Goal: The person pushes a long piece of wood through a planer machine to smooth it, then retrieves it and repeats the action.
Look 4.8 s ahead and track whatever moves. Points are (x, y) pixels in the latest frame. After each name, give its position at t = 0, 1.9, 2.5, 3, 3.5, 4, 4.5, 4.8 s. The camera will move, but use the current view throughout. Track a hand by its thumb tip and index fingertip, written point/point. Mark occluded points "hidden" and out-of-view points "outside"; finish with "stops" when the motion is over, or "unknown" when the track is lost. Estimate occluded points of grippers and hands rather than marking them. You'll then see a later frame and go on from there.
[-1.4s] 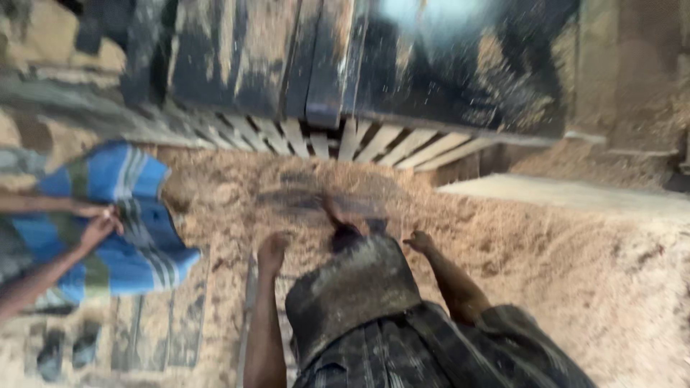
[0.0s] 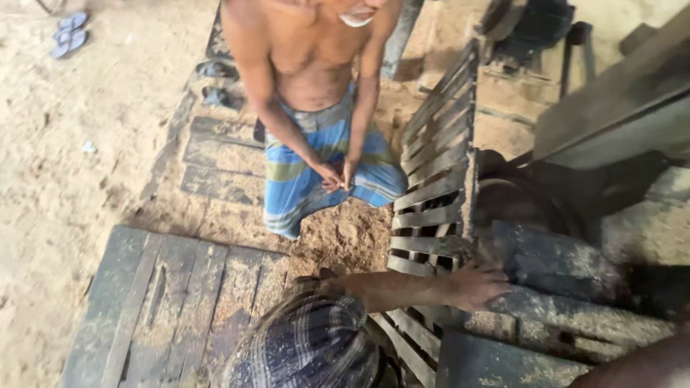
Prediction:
left hand: (499, 309)/(515, 287) (517, 209)/(531, 201) (535, 210)/(528, 181) outside outside outside outside outside

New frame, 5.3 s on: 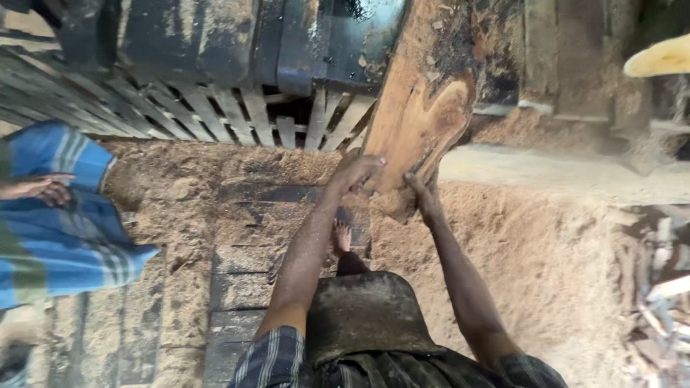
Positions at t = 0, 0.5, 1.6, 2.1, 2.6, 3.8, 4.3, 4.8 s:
long knotty wood slab with bark edge: (429, 75) (385, 154) (369, 153) (368, 108) (382, 50) outside outside outside
left hand: (385, 158)/(381, 151) (350, 263)/(350, 245) (331, 284)/(327, 253) (336, 235)/(328, 208) (335, 203)/(330, 183) (322, 63)/(310, 22) (309, 55)/(299, 15) (352, 81)/(337, 87)
right hand: (410, 176)/(427, 156) (395, 273)/(409, 249) (377, 281)/(386, 260) (377, 230)/(402, 203) (390, 171)/(411, 144) outside (438, 50)/(460, 34) (498, 89)/(493, 87)

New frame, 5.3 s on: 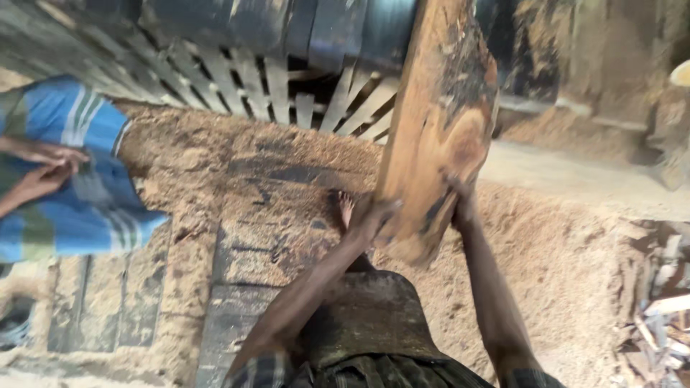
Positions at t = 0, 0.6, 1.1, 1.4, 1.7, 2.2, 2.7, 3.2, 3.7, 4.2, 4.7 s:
long knotty wood slab with bark edge: (447, 108) (362, 182) (350, 154) (335, 111) (341, 76) outside outside outside outside (422, 71) (341, 191)
left hand: (398, 201)/(395, 190) (318, 302)/(318, 276) (290, 281)/(283, 250) (277, 284)/(266, 248) (271, 231)/(263, 205) (276, 119)/(274, 101) outside (302, 25)/outside (360, 91)/(345, 105) (391, 134)/(394, 147) (308, 297)/(305, 281)
right hand: (450, 177)/(448, 162) (375, 262)/(372, 249) (356, 242)/(381, 217) (323, 267)/(363, 203) (329, 249)/(362, 176) (329, 149)/(374, 60) outside outside (504, 46)/(520, 40) (435, 111)/(445, 91) (339, 281)/(365, 246)

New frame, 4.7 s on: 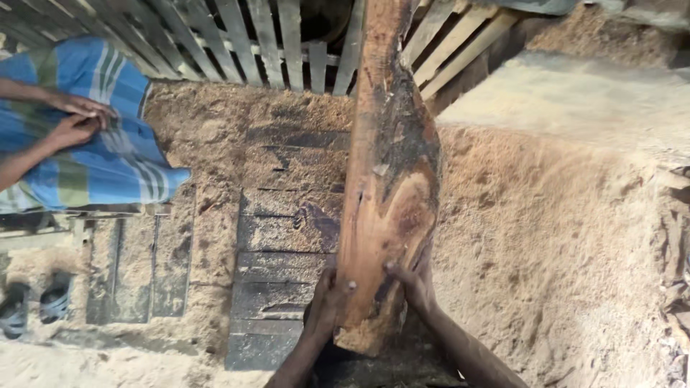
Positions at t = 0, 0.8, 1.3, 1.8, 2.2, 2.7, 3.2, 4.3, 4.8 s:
long knotty wood slab with bark edge: (390, 167) (344, 124) (331, 38) outside outside outside hidden (321, 138) (311, 78)
left hand: (355, 282)/(350, 265) (292, 301)/(281, 257) (259, 219)/(257, 199) (275, 101)/(275, 85) outside outside outside (294, 252)/(301, 232) (269, 235)/(257, 199)
right hand: (391, 266)/(416, 227) (333, 240)/(360, 207) (313, 229)/(350, 153) (325, 107)/outside outside (398, 16)/outside (416, 6)/outside (330, 204)/(374, 172) (310, 153)/(358, 124)

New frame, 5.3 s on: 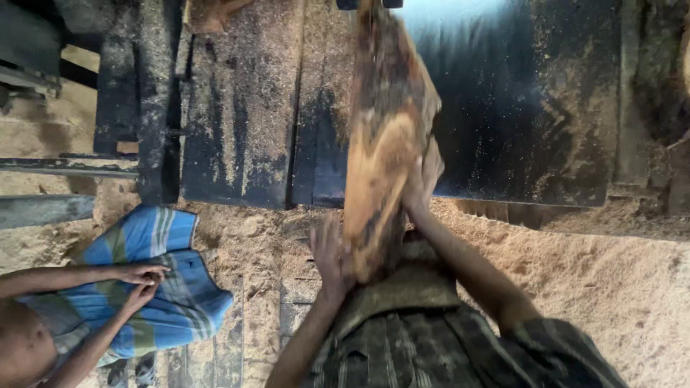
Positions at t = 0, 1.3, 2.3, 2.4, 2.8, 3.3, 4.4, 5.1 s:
long knotty wood slab with bark edge: (390, 119) hidden (444, 285) (428, 310) (387, 341) (388, 313) (389, 289) (379, 283)
left hand: (345, 243)/(337, 216) (377, 197)/(352, 171) outside/(428, 365) outside outside outside outside/(367, 383) outside/(363, 362)
right hand: (414, 156)/(430, 135) (485, 120)/(496, 105) (415, 354)/(451, 301) outside/(435, 360) outside outside/(384, 383) (409, 326)/(414, 299) (405, 314)/(408, 284)

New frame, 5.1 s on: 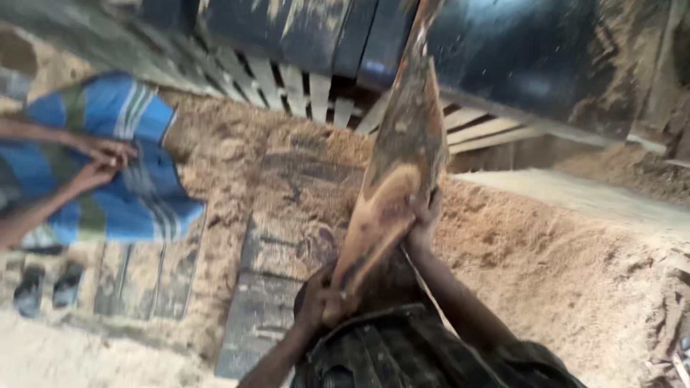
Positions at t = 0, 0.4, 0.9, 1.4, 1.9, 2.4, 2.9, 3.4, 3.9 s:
long knotty wood slab with bark edge: (401, 156) (406, 151) (415, 168) (530, 51) (536, 46) (545, 43) (544, 56) (457, 112) (417, 103)
narrow dark plank: (386, 41) (386, 41) (386, 41) (386, 41) (394, 36) (364, 101) outside stops
left hand: (341, 294)/(346, 260) (352, 271)/(356, 243) (351, 299)/(352, 263) (447, 156)/(427, 130) (377, 91)/(367, 97) (334, 238)/(317, 215) (254, 107)/(279, 101) (368, 219)/(369, 200) (327, 211)/(336, 192)
right hand: (414, 203)/(420, 180) (417, 178)/(408, 170) (420, 212)/(412, 201) (440, 150)/(498, 121) (465, 154)/(507, 123) (349, 141)/(342, 140) (512, 127)/(548, 121) (392, 197)/(419, 178) (353, 189)/(390, 169)

